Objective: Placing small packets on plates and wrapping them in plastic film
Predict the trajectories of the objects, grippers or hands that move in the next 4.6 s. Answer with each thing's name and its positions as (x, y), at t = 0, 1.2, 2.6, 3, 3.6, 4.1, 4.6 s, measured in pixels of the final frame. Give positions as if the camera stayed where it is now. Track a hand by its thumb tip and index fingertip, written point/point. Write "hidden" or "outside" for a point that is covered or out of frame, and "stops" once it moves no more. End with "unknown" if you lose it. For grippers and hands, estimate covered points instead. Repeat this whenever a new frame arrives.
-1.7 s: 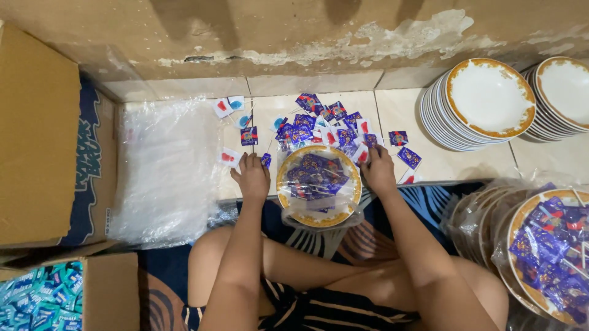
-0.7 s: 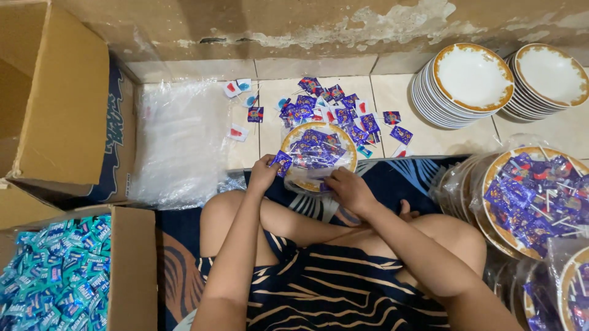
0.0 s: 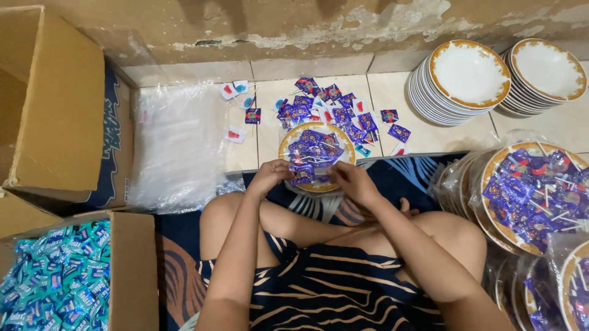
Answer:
red lollipop packet, white and purple: (235, 135) (235, 135) (325, 184) (319, 181) hidden hidden hidden
red lollipop packet, white and purple: (399, 151) (399, 151) (399, 151) (399, 151) (376, 154) (377, 134) (369, 135)
left hand: (293, 175)/(294, 167) (268, 154)/(260, 144) (292, 176)/(292, 173) (283, 173)/(282, 170) (285, 151)/(283, 144) (300, 128)/(303, 125) (276, 134)/(276, 133)
right hand: (331, 176)/(331, 177) (314, 196)/(311, 181) (324, 190)/(324, 182) (318, 202)/(319, 186) (378, 147)/(387, 146) (363, 146)/(367, 135) (365, 147)/(372, 130)

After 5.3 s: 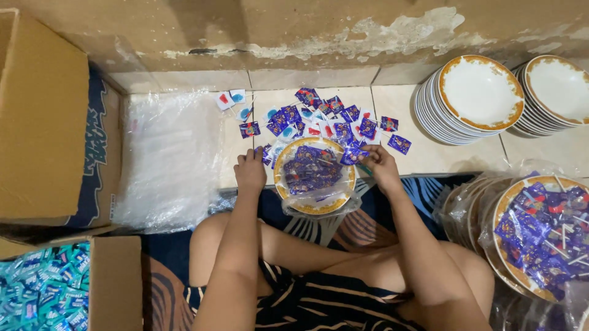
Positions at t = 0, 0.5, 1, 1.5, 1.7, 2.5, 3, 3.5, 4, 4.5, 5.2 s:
red lollipop packet, white and purple: (353, 154) (330, 208) hidden hidden hidden hidden hidden hidden hidden hidden hidden
purple lollipop packet: (265, 154) (249, 163) (287, 189) (301, 208) (306, 210) (310, 208) hidden hidden hidden hidden hidden
left hand: (258, 166)/(261, 151) (249, 171)/(246, 168) (284, 195)/(280, 181) (299, 209)/(298, 196) (300, 211)/(299, 200) (292, 211)/(289, 198) (289, 208)/(287, 200) (290, 211)/(286, 200) (289, 212)/(285, 207) (278, 204)/(274, 203) (279, 203)/(278, 203)
right hand: (359, 158)/(363, 148) (335, 204)/(335, 197) (322, 221)/(323, 205) (328, 210)/(319, 207) (324, 216)/(319, 209) (329, 208)/(327, 203) (323, 211)/(323, 207) (350, 210)/(351, 196) (349, 208)/(355, 207) (353, 204)/(355, 200) (352, 204)/(352, 194)

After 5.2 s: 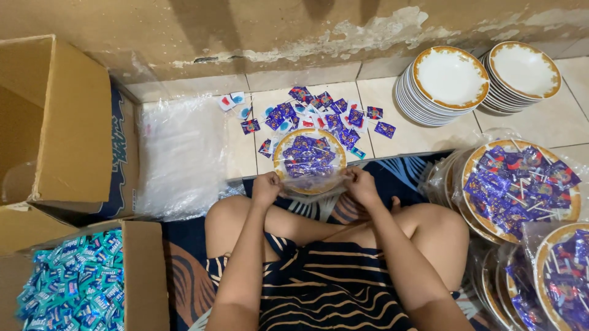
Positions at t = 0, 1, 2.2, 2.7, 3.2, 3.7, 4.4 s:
gold-rimmed plate of purple packets: (309, 162) (302, 141) (300, 114) (289, 104) (289, 110) (295, 119) (294, 116)
clear plastic bag: (311, 167) (320, 154) (324, 130) (313, 124) (312, 136) (315, 146) (313, 147)
left hand: (280, 186)/(279, 186) (277, 153)/(273, 152) (284, 138)/(272, 136) (269, 129)/(258, 127) (268, 132)/(262, 127) (267, 139)/(264, 133) (262, 132)/(262, 128)
right hand: (344, 180)/(343, 173) (379, 165)/(381, 159) (351, 178)/(351, 176) (357, 182)/(360, 189) (376, 154)/(383, 148) (372, 150)/(373, 150) (381, 143)/(380, 148)

